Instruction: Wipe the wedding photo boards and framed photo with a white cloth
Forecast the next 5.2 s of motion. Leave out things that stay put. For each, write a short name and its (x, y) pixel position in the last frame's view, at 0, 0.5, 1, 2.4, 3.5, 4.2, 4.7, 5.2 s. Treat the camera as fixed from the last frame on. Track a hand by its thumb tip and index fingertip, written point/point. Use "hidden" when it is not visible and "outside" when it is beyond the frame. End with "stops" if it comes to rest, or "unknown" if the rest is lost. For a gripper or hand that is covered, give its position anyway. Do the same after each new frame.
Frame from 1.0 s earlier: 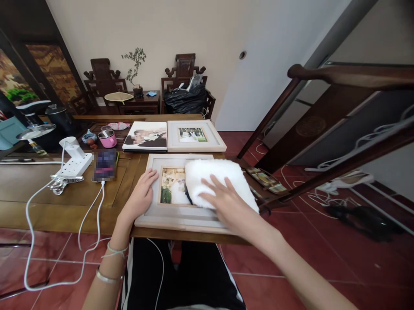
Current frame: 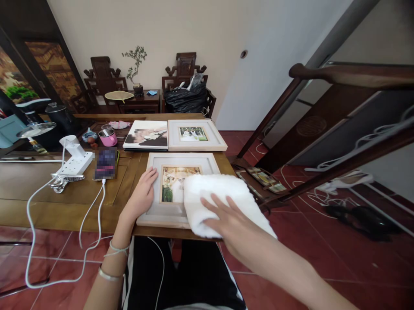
white fluffy cloth: (223, 206) (186, 206) (217, 210) (223, 213) (204, 164) (195, 189) (189, 180) (189, 174)
right hand: (233, 231)/(200, 222) (182, 236)/(164, 227) (220, 238)/(196, 233) (239, 242)/(204, 227) (203, 182)/(185, 173) (202, 211)/(175, 203) (191, 202)/(168, 197) (189, 193)/(168, 186)

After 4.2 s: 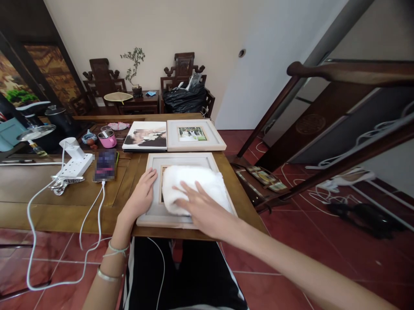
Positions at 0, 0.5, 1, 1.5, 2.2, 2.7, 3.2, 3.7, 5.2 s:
white fluffy cloth: (194, 189) (188, 180) (188, 175) (180, 199) (180, 157) (220, 152) (219, 175) (215, 166) (226, 201)
left hand: (153, 185)/(161, 174) (153, 184)/(161, 174) (157, 182)/(160, 170) (153, 179)/(156, 167) (152, 185)/(153, 166) (151, 187)/(162, 171) (150, 187)/(164, 174) (151, 186)/(162, 174) (152, 185)/(161, 173)
right hand: (201, 211)/(174, 203) (190, 202)/(167, 198) (189, 193)/(167, 187) (179, 227)/(160, 217) (177, 171)/(165, 169) (231, 158)/(212, 156) (235, 197)/(208, 194) (228, 188)/(205, 179) (237, 227)/(206, 220)

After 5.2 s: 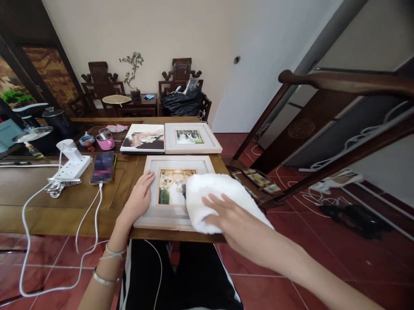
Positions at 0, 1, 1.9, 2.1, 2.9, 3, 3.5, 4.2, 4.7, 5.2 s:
white fluffy cloth: (222, 202) (217, 212) (203, 204) (193, 206) (192, 216) (188, 205) (174, 171) (180, 207) (226, 208) (197, 210)
left hand: (150, 187)/(158, 175) (149, 188)/(158, 176) (150, 189)/(160, 176) (150, 189)/(160, 176) (151, 187)/(158, 176) (152, 186)/(157, 174) (151, 182)/(146, 163) (149, 187)/(156, 175) (149, 188)/(159, 177) (149, 187)/(160, 178)
right hand: (232, 228)/(203, 222) (228, 239)/(190, 231) (214, 228)/(182, 223) (209, 232)/(175, 227) (199, 240)/(170, 237) (197, 230)/(168, 225) (172, 190)/(157, 186) (184, 234)/(162, 230) (239, 240)/(208, 236) (206, 238)/(180, 237)

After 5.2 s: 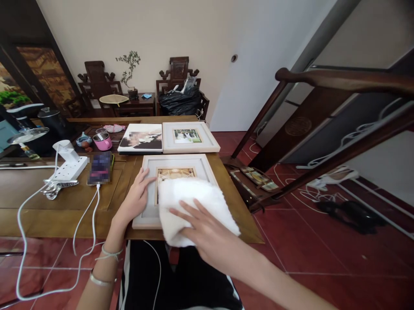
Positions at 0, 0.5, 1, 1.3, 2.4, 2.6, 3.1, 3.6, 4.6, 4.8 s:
white fluffy cloth: (195, 210) (209, 150) (188, 159) (214, 160) (233, 216) (224, 215) (205, 172) (203, 181) (195, 157) (189, 162)
right hand: (204, 238)/(179, 238) (219, 172)/(205, 168) (185, 170)/(172, 169) (222, 173)/(202, 172) (250, 244)/(209, 229) (240, 242)/(202, 227) (204, 191)/(185, 183) (206, 201)/(183, 191) (206, 173)/(181, 166) (197, 177)/(173, 174)

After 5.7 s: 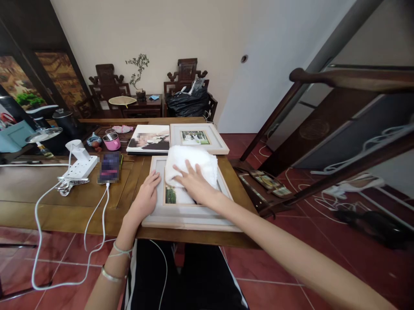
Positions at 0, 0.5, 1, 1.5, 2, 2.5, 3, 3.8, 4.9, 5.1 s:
white fluffy cloth: (191, 168) (193, 203) (180, 168) (208, 200) (203, 205) (205, 207) (231, 213) (222, 190) (215, 217) (209, 177)
left hand: (156, 187)/(165, 177) (158, 186)/(165, 177) (158, 181)/(156, 166) (158, 187)/(164, 175) (155, 186)/(164, 176) stops
right hand: (195, 185)/(173, 179) (211, 226)/(174, 219) (174, 184)/(162, 182) (212, 222)/(185, 221) (209, 231)/(182, 226) (207, 237)/(182, 230) (257, 244)/(228, 248) (228, 213)/(202, 205) (238, 242)/(195, 232) (214, 199)/(189, 185)

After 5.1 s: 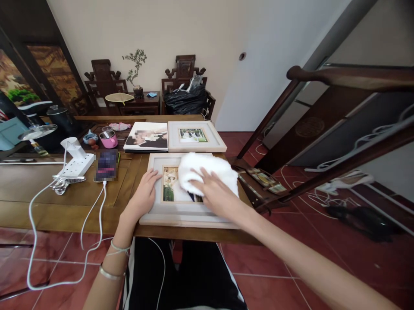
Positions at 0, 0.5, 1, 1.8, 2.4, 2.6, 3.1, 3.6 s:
white fluffy cloth: (207, 175) (212, 192) (197, 157) (185, 161) (178, 179) (178, 163) (192, 153) (200, 157)
left hand: (153, 186)/(163, 177) (154, 186)/(163, 175) (155, 185)/(161, 175) (155, 184)/(162, 172) (155, 180)/(157, 166) (156, 181)/(157, 166) (152, 187)/(162, 175) (155, 184)/(167, 177)
right hand: (212, 196)/(187, 182) (222, 214)/(191, 208) (196, 176)/(180, 168) (187, 180)/(167, 174) (180, 198)/(165, 198) (172, 178)/(162, 178) (187, 166)/(177, 165) (203, 171)/(185, 169)

